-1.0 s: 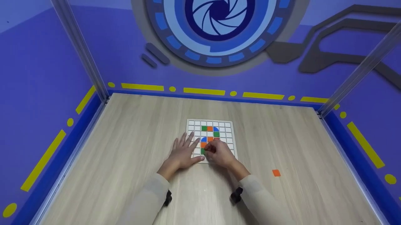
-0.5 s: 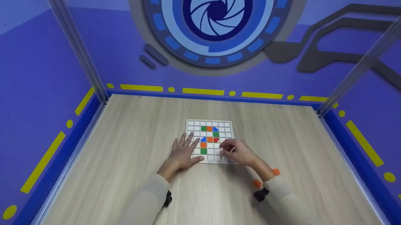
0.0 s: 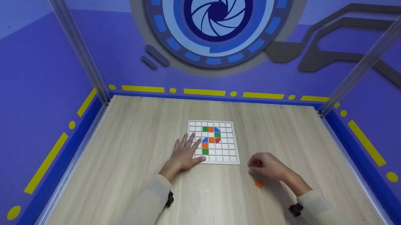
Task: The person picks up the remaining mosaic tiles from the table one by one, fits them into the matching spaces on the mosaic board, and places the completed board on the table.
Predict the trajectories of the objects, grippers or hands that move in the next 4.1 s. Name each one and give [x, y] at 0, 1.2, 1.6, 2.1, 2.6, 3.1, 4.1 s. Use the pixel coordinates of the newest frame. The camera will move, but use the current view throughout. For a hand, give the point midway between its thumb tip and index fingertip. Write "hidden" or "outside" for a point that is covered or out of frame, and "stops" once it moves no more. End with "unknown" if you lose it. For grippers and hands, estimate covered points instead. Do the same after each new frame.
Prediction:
orange square tile: [259, 184] [256, 180] [252, 175] [230, 156] [214, 149] [213, 150] [211, 152]
right hand: [251, 169] [259, 181] [253, 177] [232, 157] [218, 150] [217, 150] [215, 153]

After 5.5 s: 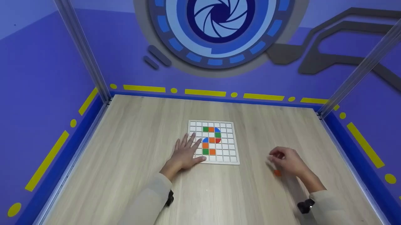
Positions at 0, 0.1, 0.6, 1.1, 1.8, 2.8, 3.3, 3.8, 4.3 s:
orange square tile: [277, 173] [277, 173] [277, 173] [278, 172] [263, 164] [221, 151] stops
right hand: [271, 159] [275, 163] [280, 173] [280, 173] [266, 165] [224, 152] [223, 152] stops

